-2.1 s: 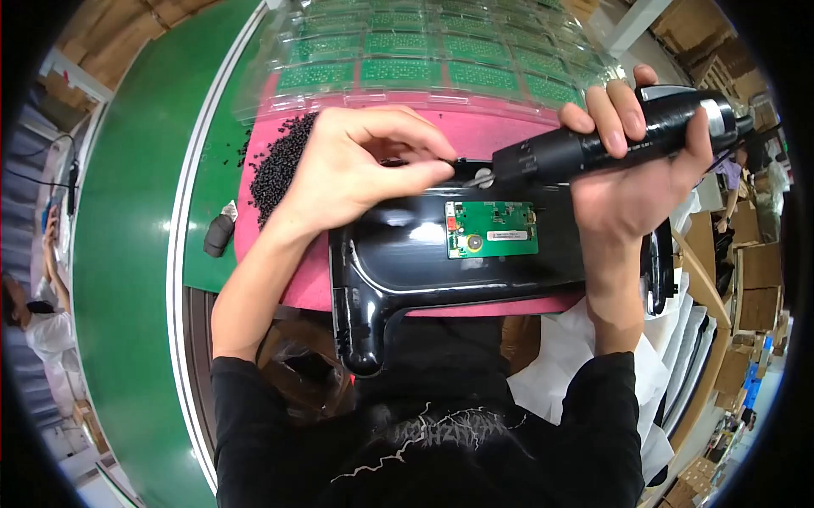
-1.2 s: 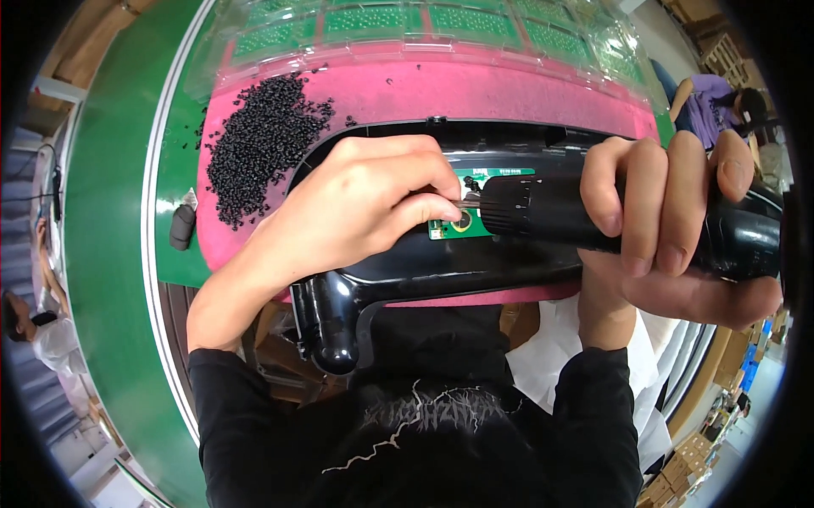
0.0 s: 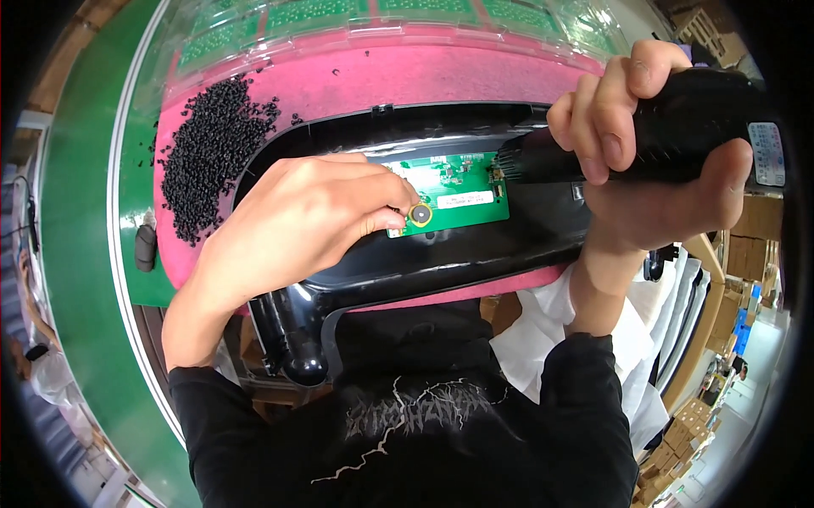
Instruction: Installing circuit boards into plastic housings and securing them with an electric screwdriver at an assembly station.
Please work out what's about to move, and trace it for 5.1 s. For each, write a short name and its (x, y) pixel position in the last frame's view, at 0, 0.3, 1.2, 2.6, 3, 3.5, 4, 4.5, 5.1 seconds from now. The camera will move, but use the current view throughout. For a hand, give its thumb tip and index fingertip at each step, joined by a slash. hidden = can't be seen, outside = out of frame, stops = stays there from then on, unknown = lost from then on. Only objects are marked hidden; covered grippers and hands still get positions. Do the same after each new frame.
black electric screwdriver: (642, 140) (630, 138) (587, 206) (579, 183) (559, 213) (480, 246) (505, 205) (577, 200) (689, 217)
left hand: (394, 222)/(400, 209) (399, 218)/(406, 202) (411, 220)/(396, 200) (401, 195)/(385, 179) (394, 174)/(385, 162) (398, 160)/(374, 158) (399, 189)/(389, 174) (409, 210)/(398, 189) (396, 241)/(421, 152)
right hand: (764, 221)/(639, 81) (756, 219)/(632, 92) (747, 316)/(713, 187) (773, 279)/(717, 140) (726, 345)/(670, 164) (582, 464)/(495, 185) (480, 324)/(427, 124) (755, 272)/(715, 143) (748, 254)/(711, 148)

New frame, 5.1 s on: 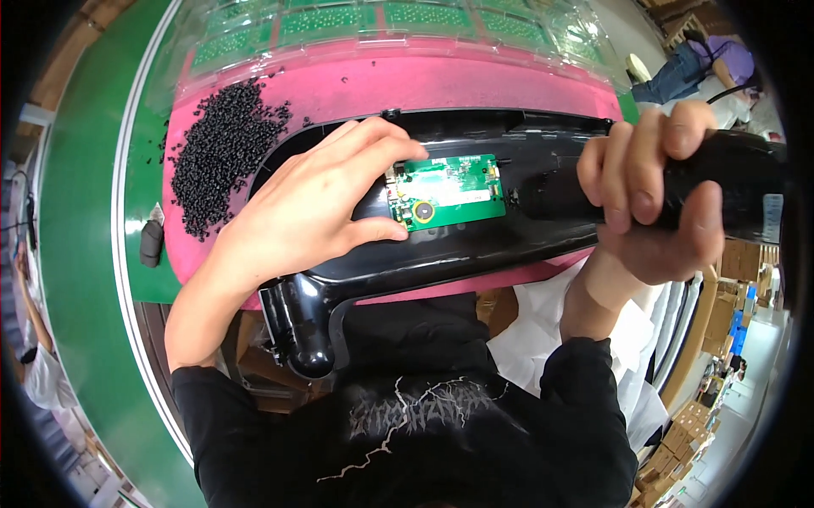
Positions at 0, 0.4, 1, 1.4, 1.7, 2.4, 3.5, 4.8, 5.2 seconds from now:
black electric screwdriver: (661, 188) (661, 164) (595, 201) (588, 221) (614, 227) (592, 242) (648, 192) (586, 115) (551, 77)
left hand: (397, 235)/(421, 151) (384, 234)/(413, 164) (415, 230)/(416, 190) (415, 236)/(413, 208) (411, 203)/(407, 189) (408, 212)/(397, 192) (404, 217)/(408, 180) unknown
right hand: (719, 213)/(676, 128) (656, 172)/(614, 118) (729, 210)/(694, 151) (731, 245)/(696, 173) (744, 297)/(734, 212) (715, 359)/(723, 248) (695, 191)/(658, 125) (635, 92)/(628, 85) (689, 389)/(690, 402)

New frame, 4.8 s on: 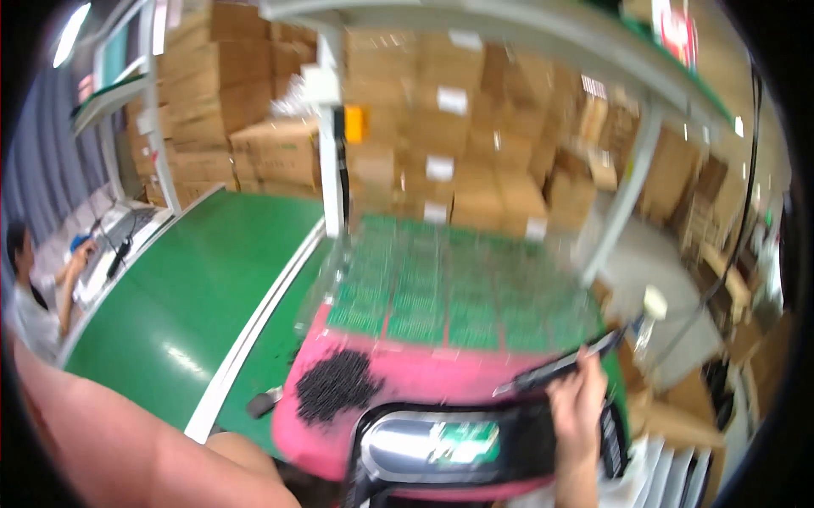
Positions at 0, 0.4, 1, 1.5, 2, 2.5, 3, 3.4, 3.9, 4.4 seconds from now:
black electric screwdriver: (562, 367) (542, 348) stops
black plastic housing: (483, 447) (483, 447) (494, 426) (417, 322) (151, 312) (123, 381) stops
green circuit board: (466, 443) (466, 443) (466, 443) (294, 372) (224, 388) (169, 397) (127, 401) stops
black plastic housing: hidden hidden hidden hidden hidden (666, 485) hidden (592, 414) (483, 424) (478, 430)
green circuit board: hidden hidden hidden hidden hidden hidden hidden hidden (483, 217) (456, 210)
left hand: (257, 430)/(86, 382) outside/(209, 452) (346, 463)/(342, 490) (203, 477)/(227, 459) (120, 383)/(126, 383) (228, 353)/(232, 335) outside outside (430, 388)/(425, 374) (431, 388)/(421, 384)
right hand: (584, 345)/(582, 341) (539, 455)/(529, 452) outside (672, 456)/(688, 440) (655, 481)/(653, 482) (668, 507)/(672, 502) unknown

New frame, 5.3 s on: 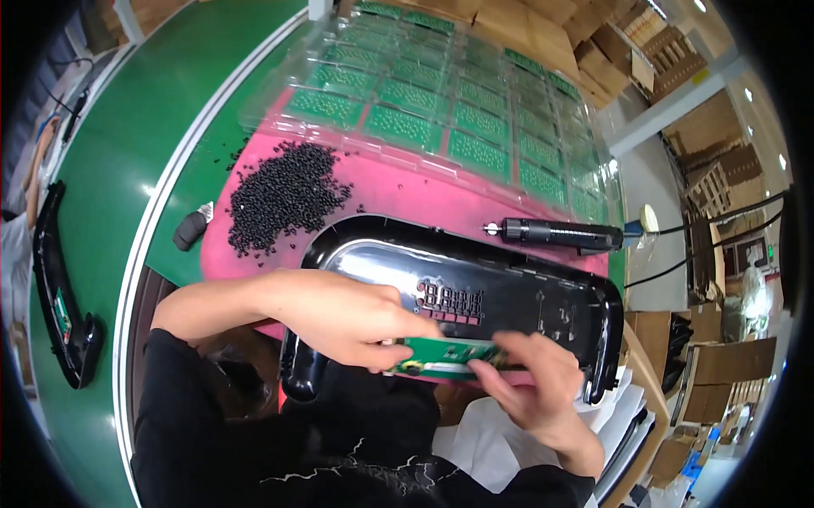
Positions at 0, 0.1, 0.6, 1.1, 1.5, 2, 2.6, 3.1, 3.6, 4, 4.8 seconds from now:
black electric screwdriver: (560, 235) (560, 235) (560, 235) (560, 235) (560, 235) (560, 235) (560, 235) (560, 235) (563, 199) (567, 261) (581, 329)
green circuit board: (445, 357) (437, 366) (459, 343) (442, 335) (444, 327) (443, 292) stops
left hand: (403, 360)/(441, 352) (400, 371)/(436, 365) (396, 348)/(451, 299) (382, 352)/(410, 299) (390, 352)/(417, 296) (387, 312)/(414, 263) (386, 311)/(414, 261) (337, 200)/(347, 176) (336, 183)/(343, 174) (422, 262)/(432, 248) (418, 287)/(429, 277)
right hand: (481, 368)/(502, 336) (481, 376)/(491, 355) (505, 351)/(507, 333) (475, 382)/(490, 324) (476, 375)/(491, 316) (479, 334)/(491, 282) (479, 334)/(492, 280) (642, 261)/(641, 253) (583, 176)/(572, 161) (646, 256)/(615, 189) (668, 383)/(651, 294)

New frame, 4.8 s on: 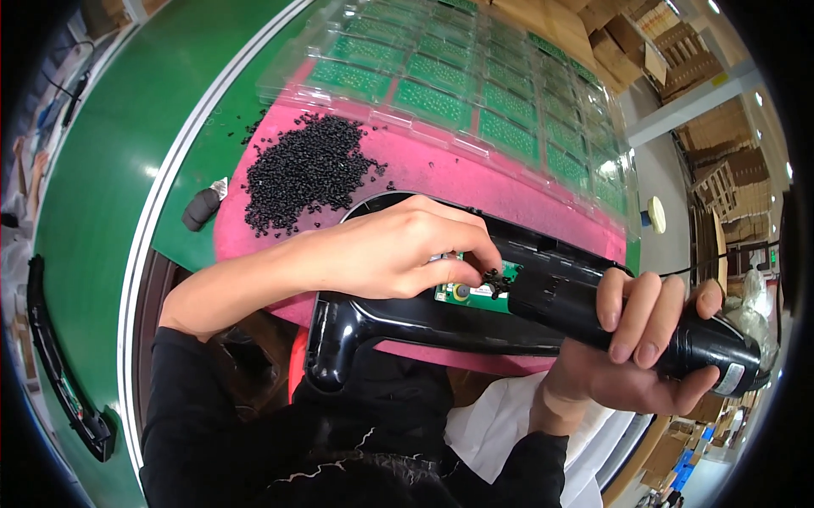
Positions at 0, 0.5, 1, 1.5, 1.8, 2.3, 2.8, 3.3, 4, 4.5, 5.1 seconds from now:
black electric screwdriver: (630, 324) (613, 332) (636, 293) (625, 278) (623, 280) (624, 313) (604, 308) (590, 273) (575, 263) (587, 308) (586, 307)
left hand: (469, 278)/(479, 266) (471, 292)/(472, 280) (453, 279)/(460, 267) (439, 298)/(450, 280) (442, 294)/(450, 276) (461, 268)/(477, 255) (457, 283)/(477, 259) (445, 254)/(444, 239) (432, 258)/(435, 245) (456, 281)/(458, 266) (452, 280)/(456, 269)
right hand: (716, 378)/(707, 297) (688, 380)/(674, 301) (672, 294)/(649, 250) (650, 272)/(621, 240) (642, 281)/(621, 232) (713, 387)/(700, 297) (684, 386)/(672, 293) (653, 303)/(608, 228) (606, 280)/(563, 221) (672, 375)/(649, 289) (657, 372)/(615, 280)

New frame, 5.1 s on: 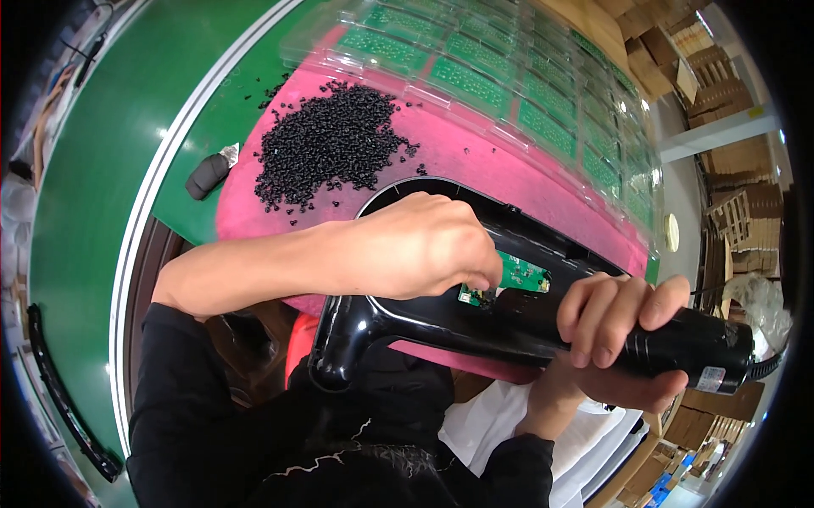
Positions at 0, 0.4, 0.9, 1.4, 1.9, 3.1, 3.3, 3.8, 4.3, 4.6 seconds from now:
black electric screwdriver: (623, 333) (618, 337) (614, 331) (611, 333) (634, 356) (644, 321) (648, 311) (599, 223) stops
black plastic housing: (506, 290) (506, 290) (506, 290) (506, 290) (506, 290) (506, 290) (520, 291) (511, 310) (125, 78) (99, 110)
green circuit board: (504, 282) (504, 282) (504, 282) (504, 282) (504, 282) (504, 282) (504, 281) (479, 298) (100, 75) hidden
left hand: (480, 281)/(485, 269) (477, 292)/(481, 281) (484, 255)/(482, 249) (491, 262)/(473, 244) (486, 294)/(491, 278) (466, 204)/(483, 179) (464, 211)/(482, 186) (430, 227)/(432, 213) (65, 151)/(74, 133) (68, 177)/(79, 161)
right hand: (683, 412)/(658, 309) (686, 417)/(671, 325) (667, 395)/(642, 302) (607, 408)/(590, 285) (689, 448)/(691, 356) (667, 337)/(644, 286) (666, 329)/(642, 278) (685, 318)/(694, 299) (598, 449)/(597, 457) (596, 453)/(591, 462)

